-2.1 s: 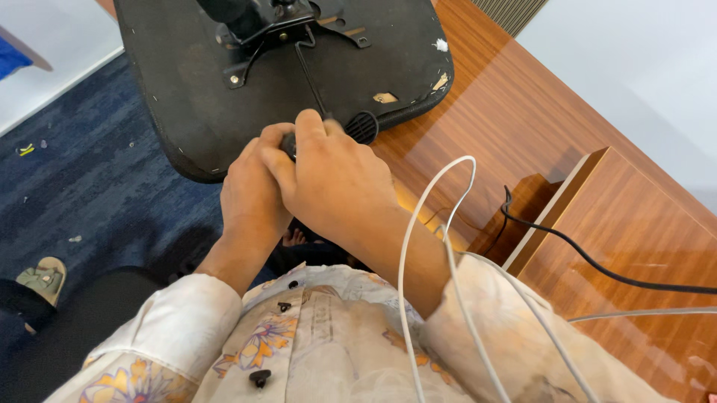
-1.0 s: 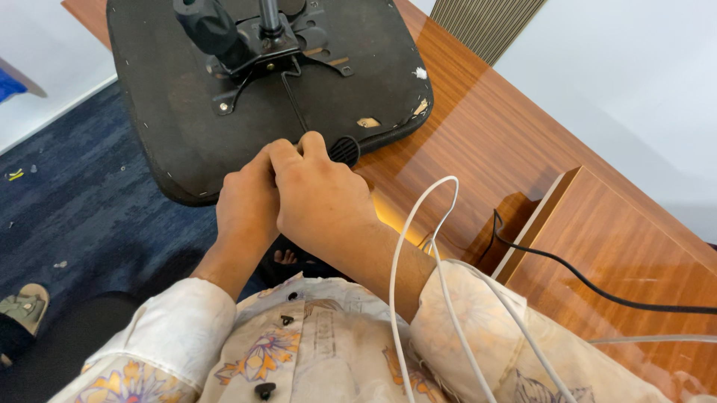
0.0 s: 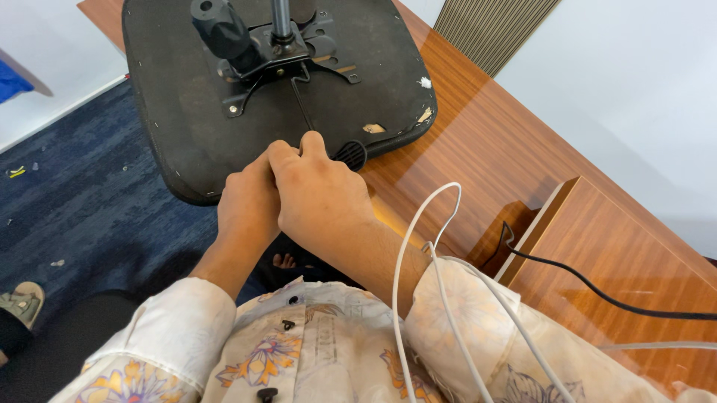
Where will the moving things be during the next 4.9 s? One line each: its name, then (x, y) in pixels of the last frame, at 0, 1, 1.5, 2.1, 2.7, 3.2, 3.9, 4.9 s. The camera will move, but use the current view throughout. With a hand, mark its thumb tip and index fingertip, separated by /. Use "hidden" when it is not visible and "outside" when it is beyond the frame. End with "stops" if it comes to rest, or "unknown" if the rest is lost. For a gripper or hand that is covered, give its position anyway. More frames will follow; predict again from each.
left hand: (295, 173)/(291, 161) (297, 182)/(296, 164) (294, 178)/(294, 157) (298, 181)/(296, 164) (291, 177)/(292, 157) (291, 179)/(291, 155) (294, 177)/(291, 159) (276, 159)/(289, 152)
right hand: (289, 202)/(285, 165) (283, 201)/(282, 172) (269, 182)/(291, 169) (267, 180)/(287, 166) (272, 182)/(300, 171) (279, 189)/(298, 171) (276, 192)/(292, 169) (264, 180)/(288, 159)

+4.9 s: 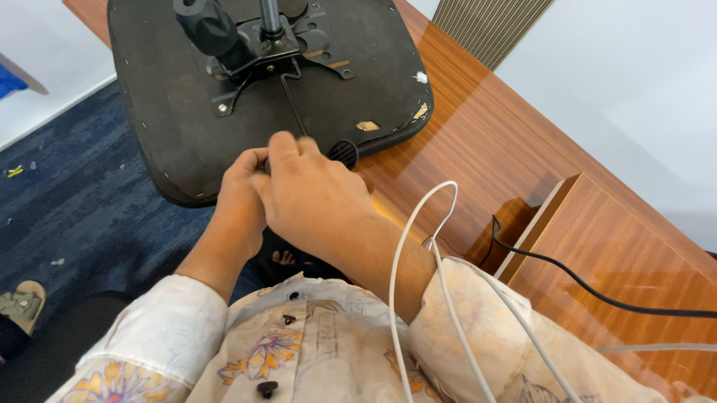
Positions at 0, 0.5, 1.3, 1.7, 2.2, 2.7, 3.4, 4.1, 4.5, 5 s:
black-handled screwdriver: hidden hidden (267, 169) (270, 167) (270, 166) (268, 166) (284, 183) (300, 200) (291, 238) (316, 234)
black office chair seat: (269, 65) (269, 65) (269, 65) (269, 65) (269, 65) (269, 65) (269, 65) (269, 65) (270, 78) (283, 85)
left hand: (272, 160)/(285, 152) (290, 165)/(297, 149) (290, 175)/(293, 154) (292, 177)/(296, 155) (284, 175)/(293, 159) (287, 174)/(289, 159) (294, 170)/(301, 151) (196, 203)/(182, 188) (180, 201)/(164, 190) (235, 195)/(226, 187)
right hand: (259, 181)/(284, 160) (275, 174)/(282, 155) (287, 200)/(274, 164) (283, 188)/(276, 157) (272, 180)/(278, 157) (274, 184)/(269, 148) (279, 179)/(301, 164) (297, 209)/(319, 197) (300, 245)/(311, 235) (331, 248)/(337, 242)

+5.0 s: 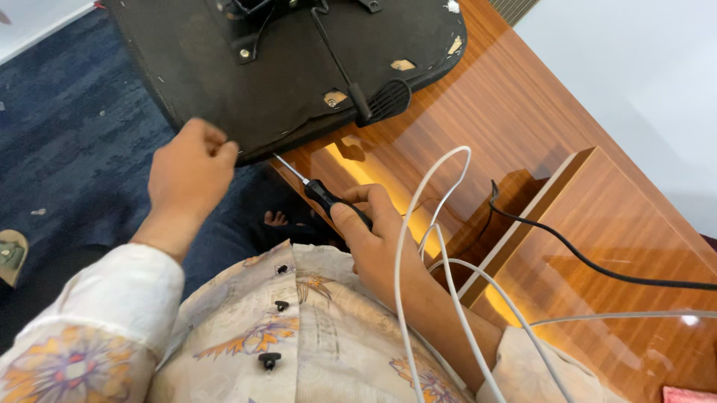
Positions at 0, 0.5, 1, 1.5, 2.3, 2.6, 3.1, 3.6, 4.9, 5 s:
black-handled screwdriver: (319, 193) (315, 189) (293, 182) (304, 180) (304, 163) (302, 160) (306, 153) (308, 154) hidden hidden
black office chair seat: (291, 6) outside outside stops
left hand: (232, 149)/(222, 141) (248, 142)/(245, 140) (246, 144)/(241, 143) (293, 185)/(306, 158) (295, 176)/(310, 143) (285, 174)/(306, 138) (301, 168)/(318, 130) (296, 163)/(312, 138) (300, 147)/(295, 118) (294, 145)/(297, 129)
right hand: (335, 208)/(340, 203) (332, 209)/(340, 197) (304, 219)/(314, 187) (320, 177)/(315, 184) (300, 186)/(309, 150) (288, 181)/(305, 145) (298, 178)/(313, 134) (299, 167)/(319, 159) (273, 145)/(302, 130) (278, 140)/(310, 140)

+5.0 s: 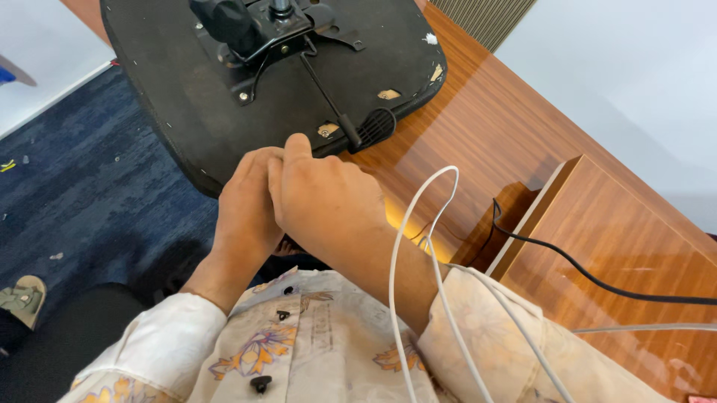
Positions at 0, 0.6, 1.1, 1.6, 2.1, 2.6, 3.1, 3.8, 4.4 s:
left hand: (289, 177)/(291, 161) (296, 187)/(302, 164) (285, 179)/(290, 160) (286, 189)/(292, 171) (297, 207)/(294, 170) (293, 187)/(297, 165) (292, 193)/(296, 164) (293, 204)/(296, 177) (293, 195)/(300, 174)
right hand: (272, 174)/(303, 171) (282, 186)/(310, 182) (273, 171)/(303, 169) (278, 180)/(304, 182) (269, 196)/(300, 187) (285, 179)/(311, 178) (280, 191)/(303, 181) (271, 196)/(298, 188) (296, 183)/(313, 173)

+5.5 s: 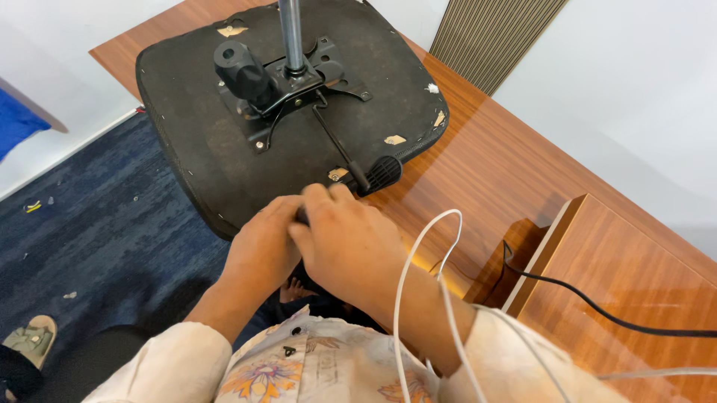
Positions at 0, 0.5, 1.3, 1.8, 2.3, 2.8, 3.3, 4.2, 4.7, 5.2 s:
black-handled screwdriver: (301, 215) (308, 211) (303, 211) (299, 212) (301, 215) (305, 216) (298, 232) (309, 228) (309, 223) (304, 217)
right hand: (294, 228)/(313, 210) (300, 219)/(318, 213) (301, 263)/(303, 220) (294, 229)/(323, 214) (296, 227)/(323, 218) (295, 232)/(320, 218) (295, 262)/(300, 216) (296, 243)/(320, 229) (298, 236)/(319, 225) (310, 255)/(314, 212)

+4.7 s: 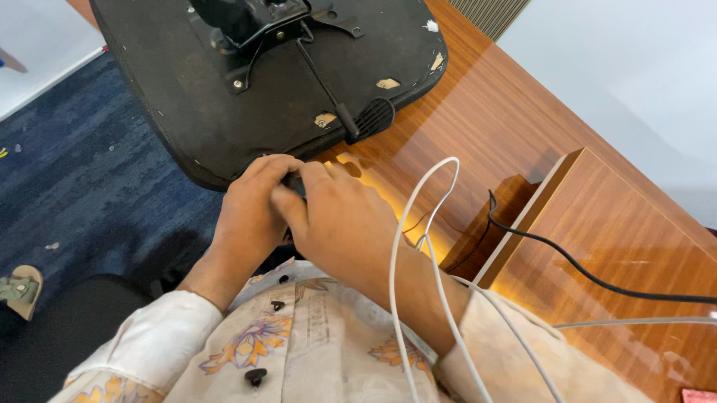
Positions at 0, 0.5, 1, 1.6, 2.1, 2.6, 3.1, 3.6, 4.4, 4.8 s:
black-handled screwdriver: (292, 182) (287, 176) (289, 170) (287, 170) (288, 169) (295, 178) (280, 171) (283, 166) hidden hidden
left hand: (295, 198)/(299, 169) (288, 189)/(298, 164) (289, 181)/(295, 159) (286, 177)/(292, 157) (288, 178)/(296, 160) (296, 190)/(302, 171) (299, 195)/(293, 163) (291, 181)/(292, 161) (296, 185)/(293, 161) (291, 184)/(287, 163)
right hand: (279, 195)/(303, 184) (293, 216)/(297, 170) (280, 182)/(297, 166) (278, 187)/(298, 165) (278, 185)/(308, 173) (285, 194)/(319, 186) (265, 194)/(286, 179) (274, 182)/(306, 172) (279, 200)/(281, 176) (274, 206)/(271, 177)

